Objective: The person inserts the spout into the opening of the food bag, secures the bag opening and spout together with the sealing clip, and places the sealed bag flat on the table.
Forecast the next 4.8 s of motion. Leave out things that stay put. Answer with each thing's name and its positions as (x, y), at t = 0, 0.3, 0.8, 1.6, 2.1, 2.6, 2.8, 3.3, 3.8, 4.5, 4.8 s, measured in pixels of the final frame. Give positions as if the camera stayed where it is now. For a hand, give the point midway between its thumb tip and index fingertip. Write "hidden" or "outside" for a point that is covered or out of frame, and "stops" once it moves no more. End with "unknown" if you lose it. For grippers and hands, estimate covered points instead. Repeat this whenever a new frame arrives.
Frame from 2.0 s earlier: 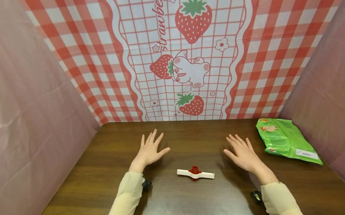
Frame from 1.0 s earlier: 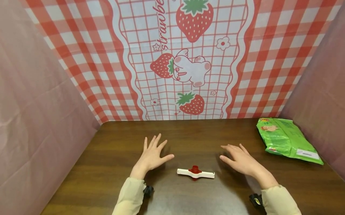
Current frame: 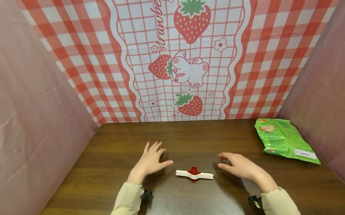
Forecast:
white sealing clip: (194, 176) (194, 176) (194, 176) (194, 176) (194, 176) (194, 176) (194, 176) (194, 175) (192, 171) stops
red plastic spout: (194, 171) (194, 171) (194, 171) (194, 171) (194, 171) (194, 170) (194, 171) (192, 170) (191, 167) (190, 165) (190, 164)
left hand: (172, 155) (171, 156) (173, 160) (182, 165) (185, 169) (188, 171) (190, 173) (186, 172) (185, 169) (189, 169) (188, 168)
right hand: (220, 160) (218, 163) (215, 168) (213, 171) (210, 174) (209, 177) (211, 177) (211, 173) (209, 169) (208, 167) (207, 165)

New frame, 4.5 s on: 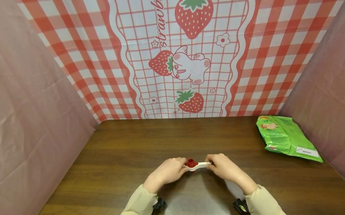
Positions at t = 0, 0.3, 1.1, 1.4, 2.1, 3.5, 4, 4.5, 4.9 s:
white sealing clip: (192, 168) (192, 167) (191, 162) stops
red plastic spout: (191, 163) (191, 162) (189, 158) stops
left hand: (190, 167) (189, 166) (189, 161) (188, 160) (187, 160) (191, 159) stops
right hand: (209, 165) (208, 163) (207, 159) (207, 160) (207, 159) (204, 160) stops

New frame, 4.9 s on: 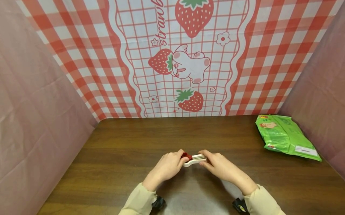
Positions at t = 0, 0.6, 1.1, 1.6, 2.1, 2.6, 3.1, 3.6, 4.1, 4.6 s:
white sealing clip: (190, 161) (189, 162) (190, 162) (190, 163) (190, 164) (191, 166) (191, 172) (193, 176) stops
red plastic spout: (187, 156) (186, 156) (187, 157) (189, 158) (189, 158) (190, 160) (190, 164) stops
left hand: (189, 157) (190, 157) (191, 156) (191, 157) (192, 156) (192, 158) (194, 160) (195, 163) stops
right hand: (201, 158) (201, 158) (201, 158) (201, 157) (200, 158) (199, 159) (200, 165) (202, 168) (205, 172) (204, 170)

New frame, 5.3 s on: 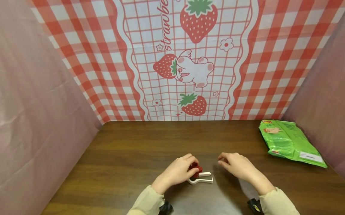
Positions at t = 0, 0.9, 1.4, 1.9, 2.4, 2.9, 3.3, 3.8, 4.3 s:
red plastic spout: (197, 169) (199, 166) (200, 163) (201, 161) (205, 160) (208, 159) (209, 159) stops
left hand: (202, 165) (203, 162) (204, 159) (205, 158) (208, 156) (211, 155) stops
right hand: (221, 160) (254, 146) (271, 144) (285, 138) (296, 137) (302, 140) (301, 141) stops

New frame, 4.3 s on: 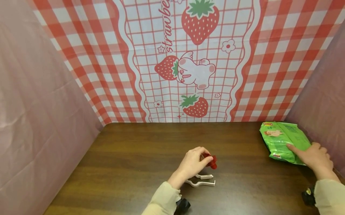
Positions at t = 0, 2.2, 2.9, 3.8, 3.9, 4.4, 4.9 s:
red plastic spout: (212, 161) (209, 158) (214, 158) (216, 156) (216, 156) (214, 155) (214, 154)
green chip bag: (291, 144) (274, 153) (269, 154) (263, 157) (262, 157) (257, 160) (253, 163)
left hand: (214, 156) (212, 154) (216, 153) (217, 151) (217, 151) (216, 150) (215, 149)
right hand: (305, 145) (287, 153) (288, 147) (276, 152) (275, 154) (269, 154) (269, 155)

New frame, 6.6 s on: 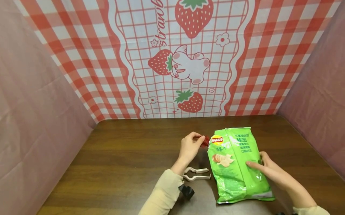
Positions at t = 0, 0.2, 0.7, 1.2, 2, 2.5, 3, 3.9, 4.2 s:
green chip bag: (238, 165) (237, 167) (235, 168) (234, 169) (234, 169) stops
right hand: (253, 157) (251, 157) (250, 158) (249, 158) (247, 157) stops

